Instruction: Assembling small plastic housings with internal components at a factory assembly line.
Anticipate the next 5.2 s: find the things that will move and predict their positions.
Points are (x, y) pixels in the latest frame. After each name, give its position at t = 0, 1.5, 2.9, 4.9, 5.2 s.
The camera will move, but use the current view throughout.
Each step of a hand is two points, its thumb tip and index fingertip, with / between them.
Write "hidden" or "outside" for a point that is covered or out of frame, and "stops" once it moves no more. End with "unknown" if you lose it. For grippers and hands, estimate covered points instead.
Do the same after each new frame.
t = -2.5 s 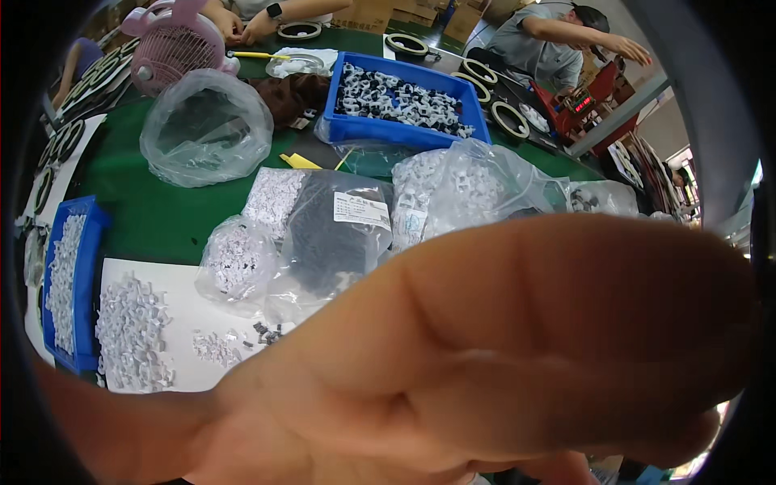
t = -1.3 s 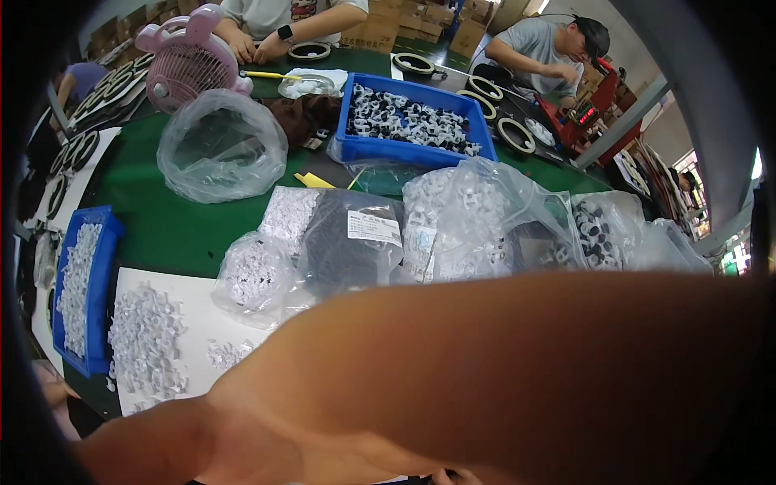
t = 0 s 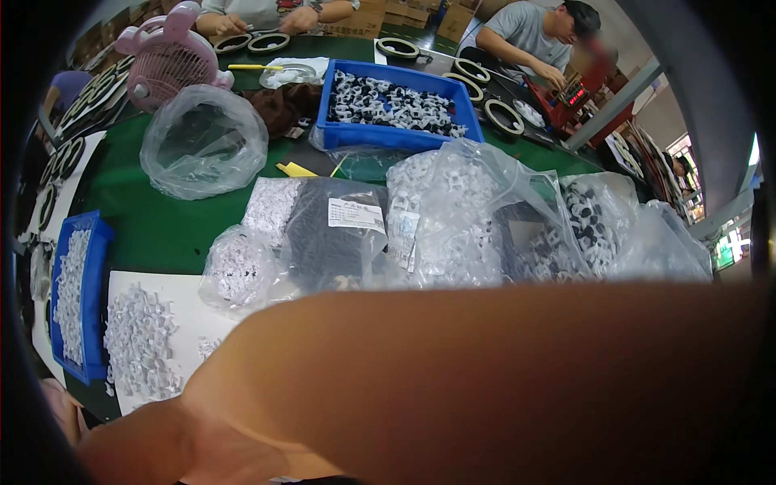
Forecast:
left hand: (200, 339)/(523, 377) (164, 305)/(504, 320) (105, 336)/(469, 307) (136, 397)/(469, 266) (86, 380)/(400, 244)

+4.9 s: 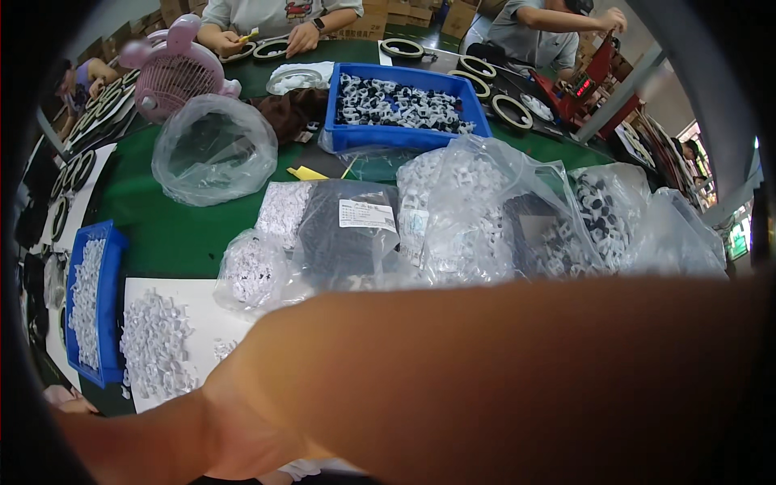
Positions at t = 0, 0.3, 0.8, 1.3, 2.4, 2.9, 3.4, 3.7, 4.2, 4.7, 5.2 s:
left hand: (135, 365)/(445, 245) (93, 353)/(369, 222) (79, 368)/(302, 220) (82, 344)/(274, 178) unknown
right hand: (451, 452)/(456, 431) (450, 451)/(455, 432) (453, 451)/(456, 433) (452, 450)/(455, 430) (503, 418)/(501, 404) (485, 388)/(501, 367) unknown

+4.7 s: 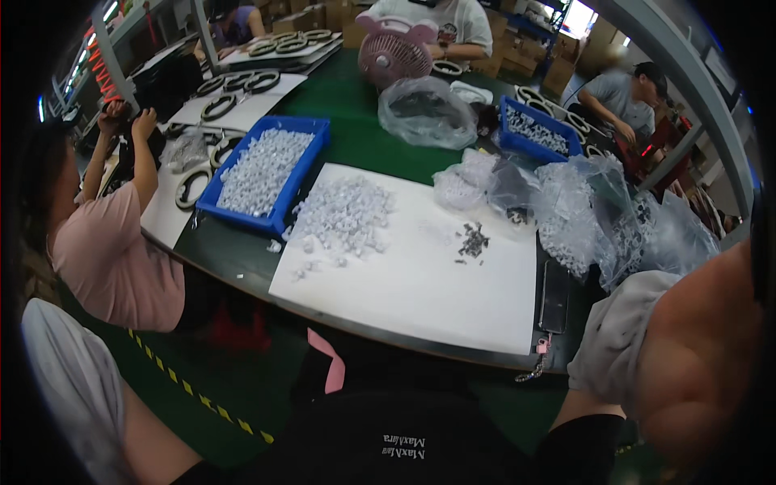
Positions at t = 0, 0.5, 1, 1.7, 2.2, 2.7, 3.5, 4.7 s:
small white plastic housing: hidden hidden hidden (436, 217) (451, 242) (453, 247) (430, 217) (432, 220)
left hand: (178, 287)/(162, 221) (222, 225)/(198, 189) (375, 262)/(381, 245) (425, 212)/(433, 213) (439, 236)/(451, 240) (442, 245)/(451, 248) (426, 217)/(435, 221) (424, 218)/(434, 221)
right hand: (680, 359)/(744, 303) (664, 336)/(750, 267) (488, 281)/(488, 276) (468, 259)/(470, 256) (458, 252)/(460, 244) (456, 257)/(460, 246) (467, 226)/(465, 221) (439, 248)/(440, 238)

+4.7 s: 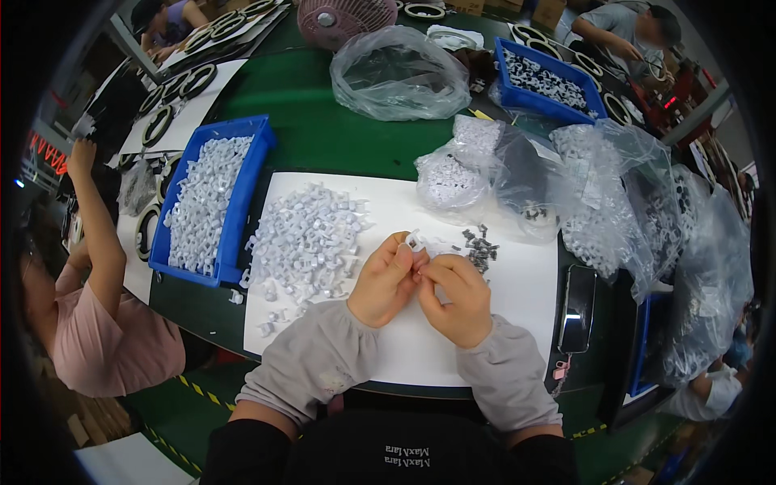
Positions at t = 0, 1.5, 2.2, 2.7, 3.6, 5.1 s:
small white plastic housing: (415, 242) (434, 266) hidden hidden hidden hidden
left hand: (402, 246)/(419, 241) (432, 282)/(429, 267) (194, 208)/(178, 201) (456, 280)/(456, 265) (480, 263)/(473, 259) (431, 274)/(442, 265)
right hand: (429, 279)/(428, 271) (439, 275)/(452, 268) (456, 274)/(456, 269) (466, 263)/(470, 265) (490, 251)/(487, 253) (456, 288)/(456, 275)

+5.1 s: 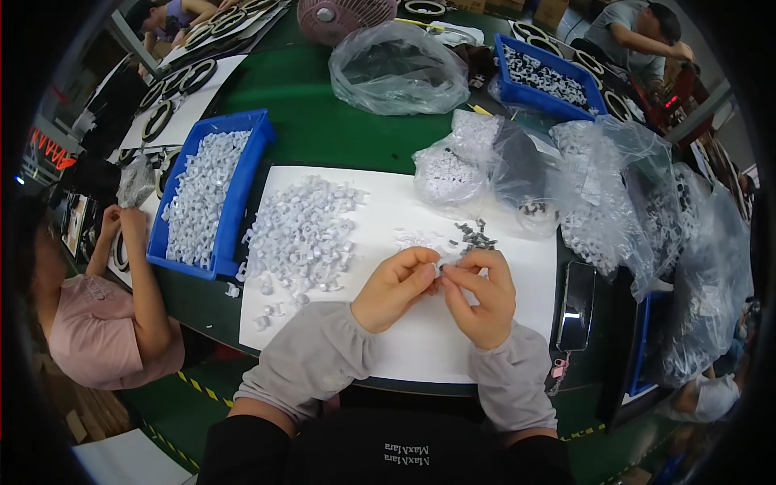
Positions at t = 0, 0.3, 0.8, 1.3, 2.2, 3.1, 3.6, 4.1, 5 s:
small white plastic housing: (441, 266) (432, 255) (406, 239) (410, 245) (423, 260) (430, 275) (385, 250) hidden hidden
left hand: (427, 268)/(438, 259) (422, 267)/(423, 251) (402, 250)/(411, 240) (408, 254)/(416, 245) (422, 279)/(426, 263) (435, 294)/(428, 272) (387, 261)/(376, 241) (340, 227)/(332, 214) (430, 256)/(436, 246)
right hand: (452, 282)/(451, 269) (448, 291)/(430, 265) (451, 263)/(451, 254) (446, 269)/(443, 260) (451, 271)/(450, 257) (441, 283)/(444, 276) (449, 275)/(462, 257) (482, 248)/(484, 243) (448, 262)/(454, 257)

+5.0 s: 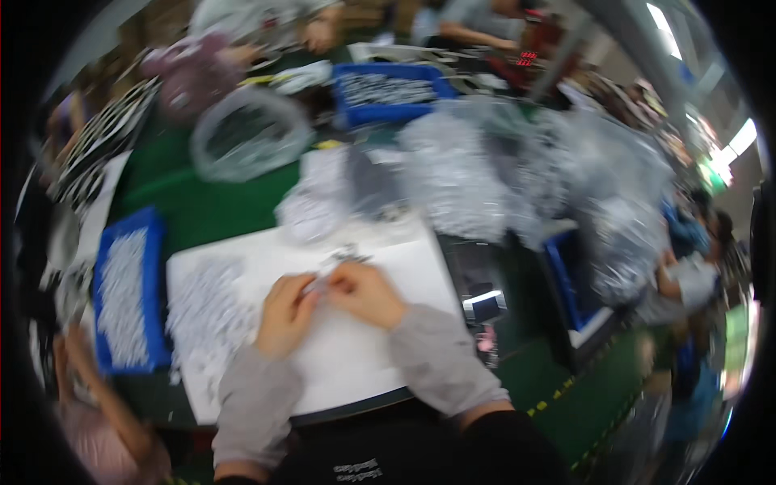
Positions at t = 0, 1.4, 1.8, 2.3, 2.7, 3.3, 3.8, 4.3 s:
small white plastic housing: (319, 285) (306, 293) (293, 283) (291, 286) (293, 286) (275, 277) (301, 294) (311, 298)
left hand: (310, 294)/(312, 283) (299, 293)/(309, 286) (281, 288)/(291, 281) (281, 295)/(282, 283) (289, 292)/(295, 282) (274, 285)/(281, 276) (300, 304)/(305, 294) (308, 312)/(309, 297)
right hand: (329, 293)/(333, 286) (319, 298)/(319, 289) (312, 308)/(300, 293) (309, 314)/(293, 294) (340, 283)/(328, 269) (327, 299)/(323, 295) (328, 299)/(329, 293) (320, 306)/(320, 297)

